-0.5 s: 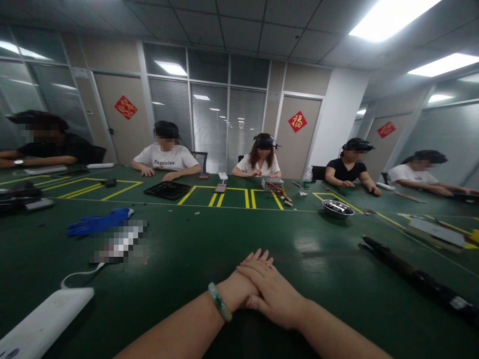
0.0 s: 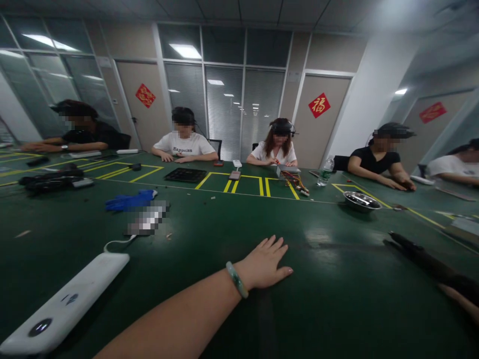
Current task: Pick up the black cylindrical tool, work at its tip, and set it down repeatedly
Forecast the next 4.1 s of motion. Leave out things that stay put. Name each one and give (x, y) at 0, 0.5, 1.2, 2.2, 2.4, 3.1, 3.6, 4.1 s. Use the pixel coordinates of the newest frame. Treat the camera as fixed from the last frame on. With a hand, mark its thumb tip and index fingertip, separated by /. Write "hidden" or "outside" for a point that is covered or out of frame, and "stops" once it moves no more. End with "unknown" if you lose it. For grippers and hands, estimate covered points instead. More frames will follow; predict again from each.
black cylindrical electric screwdriver: (423, 266) (397, 257) (261, 243) (256, 247) (255, 247) (253, 246) stops

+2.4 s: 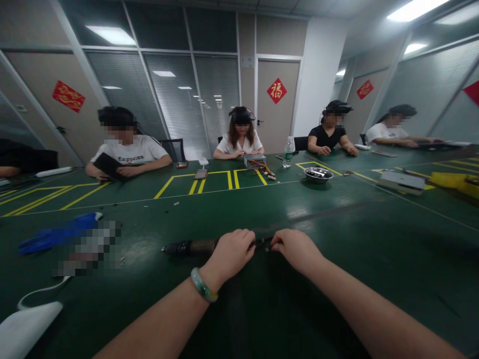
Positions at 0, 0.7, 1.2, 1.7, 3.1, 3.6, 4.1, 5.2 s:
black cylindrical electric screwdriver: (210, 246) (208, 246) (209, 245) (206, 247) (257, 221) (296, 220) (360, 217) hidden
left hand: (253, 247)/(253, 246) (253, 248)/(254, 245) (253, 248)/(255, 247) (251, 246)/(254, 246) (254, 255)/(259, 247) (259, 259)/(259, 235) stops
right hand: (276, 246)/(273, 247) (265, 244)/(263, 245) (263, 241)/(259, 237) (263, 241)/(255, 241) (292, 219)/(285, 220) unknown

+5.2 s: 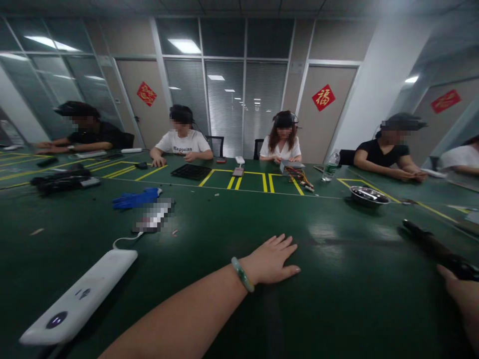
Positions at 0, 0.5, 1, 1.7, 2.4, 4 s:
left hand: (301, 271)/(300, 246) (302, 271)/(301, 246) (305, 270)/(307, 237) (291, 253)/(294, 229) (295, 259)/(294, 250) (295, 255)/(295, 253)

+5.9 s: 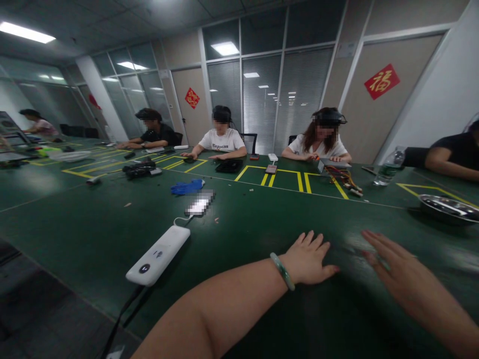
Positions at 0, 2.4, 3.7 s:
black cylindrical electric screwdriver: hidden (319, 261) (278, 243)
left hand: (342, 271)/(333, 243) (210, 199)/(206, 196) (337, 271)/(336, 258)
right hand: (353, 257)/(345, 231) (348, 282)/(338, 260) (376, 255)/(368, 251)

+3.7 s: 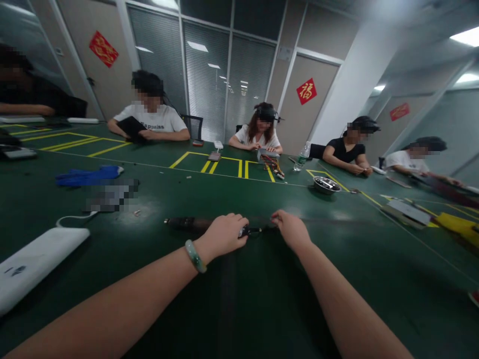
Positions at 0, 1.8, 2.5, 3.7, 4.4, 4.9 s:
left hand: (250, 237)/(251, 227) (95, 192)/(108, 188) (152, 190)/(162, 179) (251, 236)/(252, 232) stops

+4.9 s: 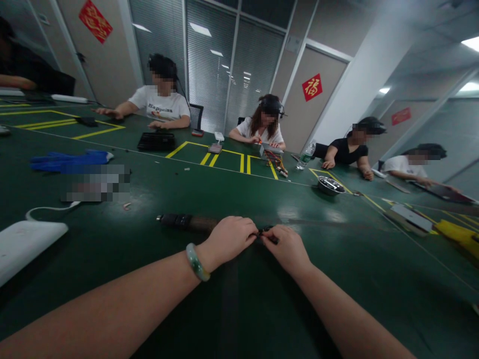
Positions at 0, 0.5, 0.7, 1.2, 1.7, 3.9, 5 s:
black cylindrical electric screwdriver: (208, 224) (208, 224) (208, 224) (207, 223) (207, 224) (370, 242) (374, 242)
left hand: (256, 238)/(258, 234) (256, 238)/(256, 236) (256, 237)/(256, 234) (256, 237)/(255, 234) (256, 237)/(256, 235) (251, 233)/(247, 214) (255, 245)/(259, 223)
right hand: (266, 238)/(266, 239) (263, 238)/(263, 238) (263, 236)/(263, 236) (265, 235)/(263, 235) (263, 236)/(262, 236) (309, 234)/(309, 219) (377, 245)/(400, 256)

